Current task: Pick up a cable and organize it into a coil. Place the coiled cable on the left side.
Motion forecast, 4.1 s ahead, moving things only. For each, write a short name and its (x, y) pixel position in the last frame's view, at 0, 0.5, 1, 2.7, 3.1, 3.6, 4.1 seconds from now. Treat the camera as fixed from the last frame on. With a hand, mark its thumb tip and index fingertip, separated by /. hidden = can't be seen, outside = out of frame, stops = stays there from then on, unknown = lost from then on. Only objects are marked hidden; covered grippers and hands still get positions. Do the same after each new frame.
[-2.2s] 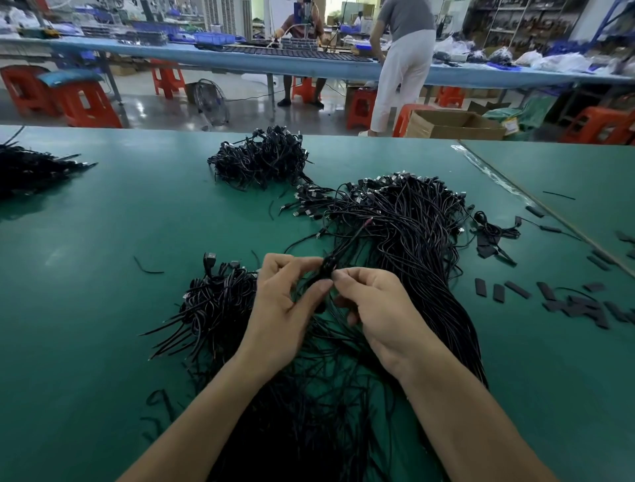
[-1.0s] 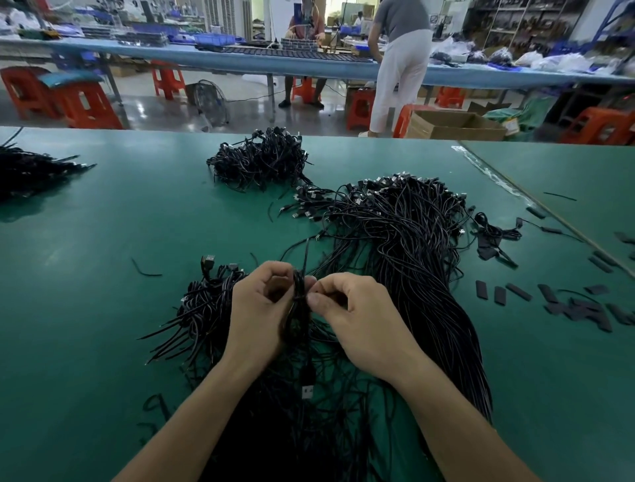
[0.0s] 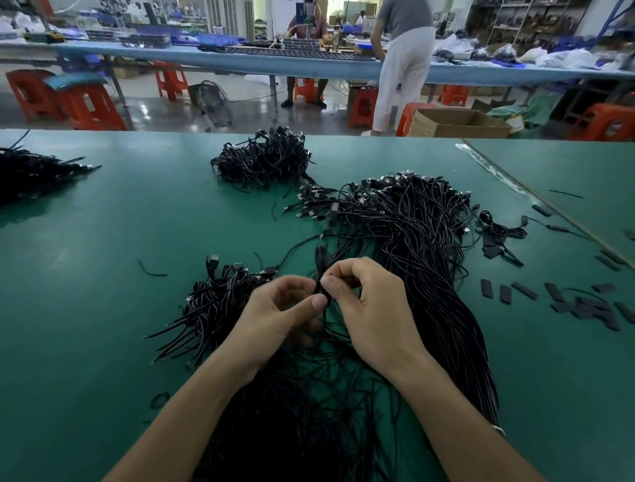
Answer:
black USB cable: (322, 283) (323, 289) (298, 276) hidden hidden hidden hidden
black USB cable: hidden hidden hidden (282, 301) (327, 256) (332, 275) (343, 271)
left hand: (328, 300)/(319, 294) (334, 310)/(322, 319) (304, 286)/(289, 301) (258, 251)/(296, 265) (307, 247)/(296, 265) (323, 278)/(301, 290) (337, 256)/(327, 265)
right hand: (324, 276)/(322, 281) (330, 281)/(328, 291) (353, 290)/(350, 306) (306, 294)/(333, 320) (342, 270)/(343, 288) (368, 251)/(370, 267) (346, 261)/(342, 294)

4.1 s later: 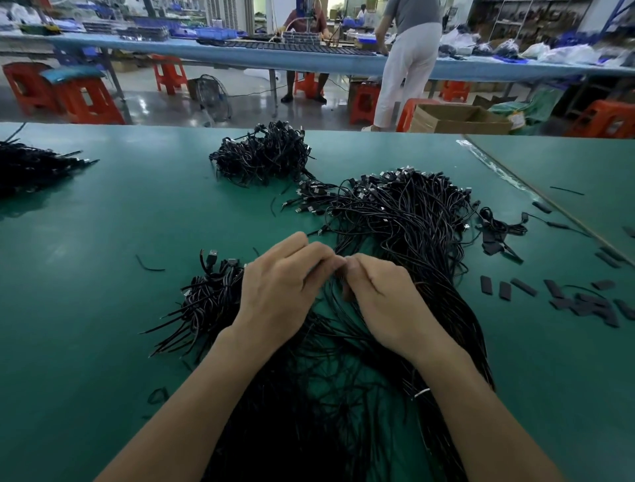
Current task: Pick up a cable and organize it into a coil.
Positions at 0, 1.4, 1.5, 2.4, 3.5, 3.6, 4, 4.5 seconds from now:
black USB cable: (342, 266) (323, 299) (321, 306) (316, 294) (298, 282) (304, 304) (293, 310) (320, 327)
left hand: (336, 252)/(326, 260) (333, 274)/(343, 310) (332, 270)/(353, 311) (325, 244)/(346, 245) (293, 231)/(318, 237) (313, 252)/(330, 282) (331, 266)/(304, 313) (322, 287)/(323, 322)
right hand: (345, 256)/(341, 290) (326, 275)/(336, 297) (332, 263)/(339, 283) (322, 297)/(348, 329) (308, 294)/(328, 325) (307, 296)/(315, 315) (322, 287)/(336, 282) (319, 295)/(333, 297)

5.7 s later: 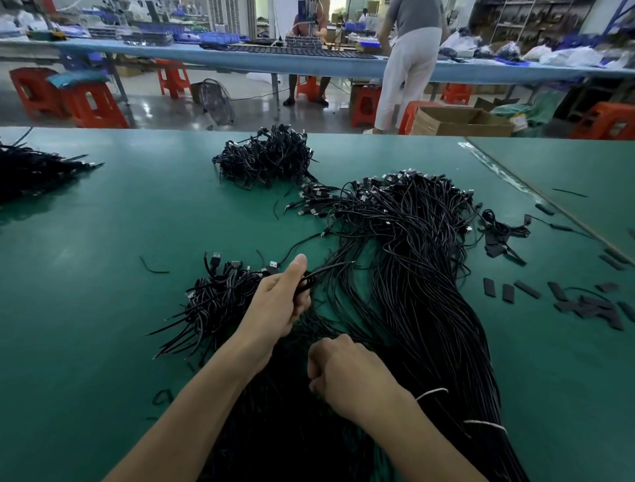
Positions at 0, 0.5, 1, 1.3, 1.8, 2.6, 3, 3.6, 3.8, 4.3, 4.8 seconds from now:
black USB cable: (303, 284) (294, 275) (288, 262) (300, 271) (319, 278) (305, 274) (311, 310) (319, 321) (323, 315) (324, 319) (331, 288)
black twist tie: hidden hidden hidden (325, 280) (290, 267) hidden hidden hidden hidden hidden hidden
left hand: (304, 254)/(301, 304) (282, 244)/(283, 297) (275, 231)/(281, 286) (291, 240)/(296, 297) (312, 249)/(331, 269) (295, 242)/(290, 292) (313, 303)/(314, 316) (356, 365)/(358, 341) (348, 349)/(352, 335) (352, 340)/(344, 334) (340, 277)/(345, 276)
right hand: (319, 373)/(315, 373) (322, 321)/(325, 327) (309, 343)/(311, 350) (328, 280)/(322, 282) (326, 278)/(312, 278) (315, 286)/(313, 291) (315, 295)/(308, 298) (314, 299)/(310, 293) (310, 302)/(307, 303) (317, 304)/(324, 311) (342, 269)/(340, 279)

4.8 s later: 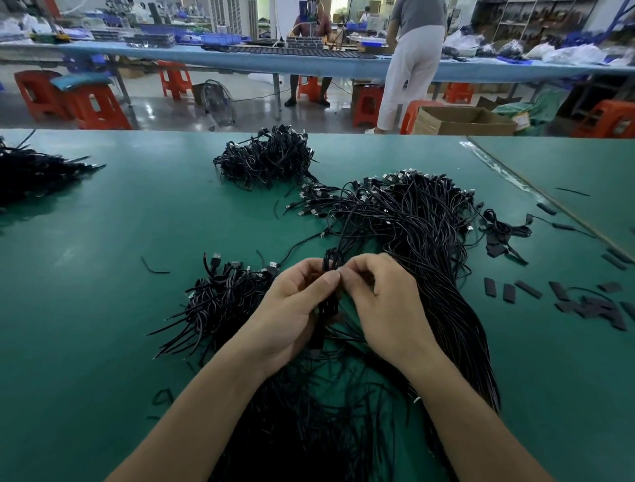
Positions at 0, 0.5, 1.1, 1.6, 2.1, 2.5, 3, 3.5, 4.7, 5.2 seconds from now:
black USB cable: (329, 288) (329, 276) (327, 266) (329, 285) (331, 295) (319, 271) (302, 298) (309, 297) (254, 257) (259, 279)
left hand: (337, 277)/(343, 276) (321, 282)/(339, 268) (330, 279)/(319, 262) (315, 265)/(329, 263) (339, 271)/(327, 258) (352, 297)/(335, 310) (316, 296)/(326, 284) (288, 279)/(317, 282) (261, 259)/(250, 270) (270, 285)/(244, 274)
right hand: (340, 269)/(338, 279) (332, 273)/(321, 281) (332, 275)/(328, 286) (334, 282)/(328, 295) (329, 277)/(323, 294) (325, 272)/(326, 282) (311, 290)/(312, 296) (318, 289)/(319, 306) (365, 318)/(380, 304) (388, 295)/(388, 307)

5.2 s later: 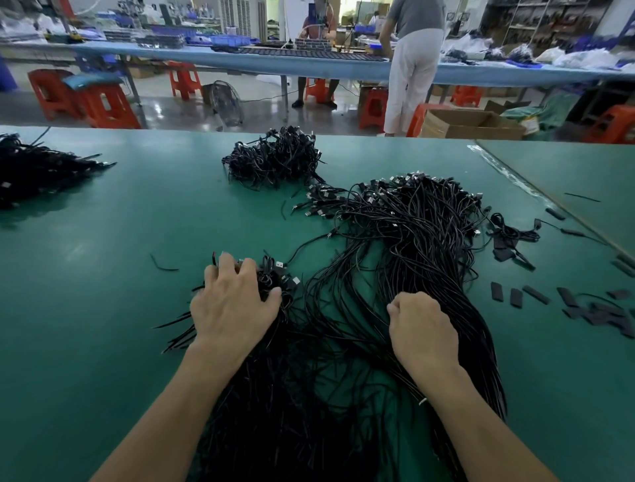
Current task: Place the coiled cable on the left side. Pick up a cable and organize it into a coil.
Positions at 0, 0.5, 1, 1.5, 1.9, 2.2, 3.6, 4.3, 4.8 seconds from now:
black USB cable: hidden hidden (305, 265) (330, 238) (351, 215) (358, 258) (335, 301) (322, 300) (309, 298)
left hand: (277, 284)/(252, 272) (349, 277)/(345, 210) (252, 224)/(292, 248) (344, 238)/(325, 251) (319, 203)/(305, 214) (318, 230)/(294, 246) (344, 222)/(378, 228) (340, 257)/(335, 307) (334, 243)/(370, 283)
right hand: (394, 297)/(394, 309) (322, 259)/(319, 280) (348, 268)/(380, 293) (331, 233)/(326, 272) (414, 227)/(394, 258) (406, 275)/(402, 274) (330, 281)/(333, 299) (331, 279)/(336, 297) (335, 254)/(325, 281)

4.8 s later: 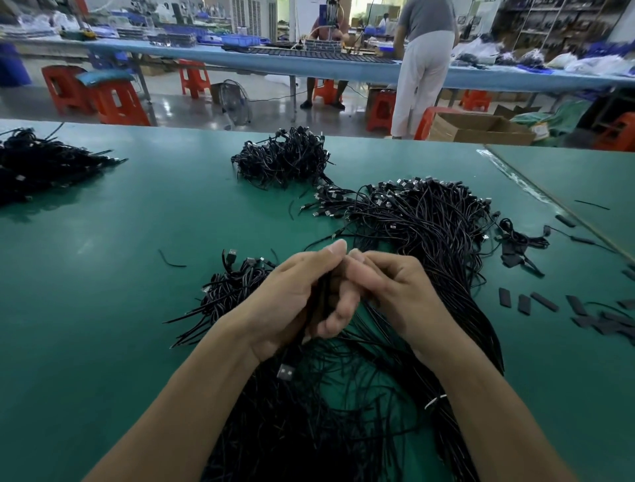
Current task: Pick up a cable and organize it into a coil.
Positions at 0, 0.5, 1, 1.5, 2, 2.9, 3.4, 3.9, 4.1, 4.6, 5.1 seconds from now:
black USB cable: (319, 298) (320, 298) (315, 298) (301, 270) (318, 300) (339, 310) (336, 325) (331, 314) (324, 293) (297, 279) (308, 269)
left hand: (346, 244)/(381, 284) (328, 240)/(355, 260) (345, 262)/(333, 308) (289, 214)/(322, 213) (347, 257)/(328, 315) (341, 267)/(315, 313) (341, 293)/(354, 315) (328, 251)/(359, 309) (326, 251)/(345, 302) (291, 230)/(295, 282) (295, 222)/(318, 284)
right hand: (346, 255)/(336, 282) (321, 300)/(349, 335) (351, 260)/(353, 272) (315, 302)/(321, 336) (339, 279)/(345, 273) (336, 289)/(345, 291) (333, 285)/(344, 291) (329, 276)/(337, 286) (336, 272)/(333, 283) (318, 364)/(317, 363) (349, 263)/(340, 264)

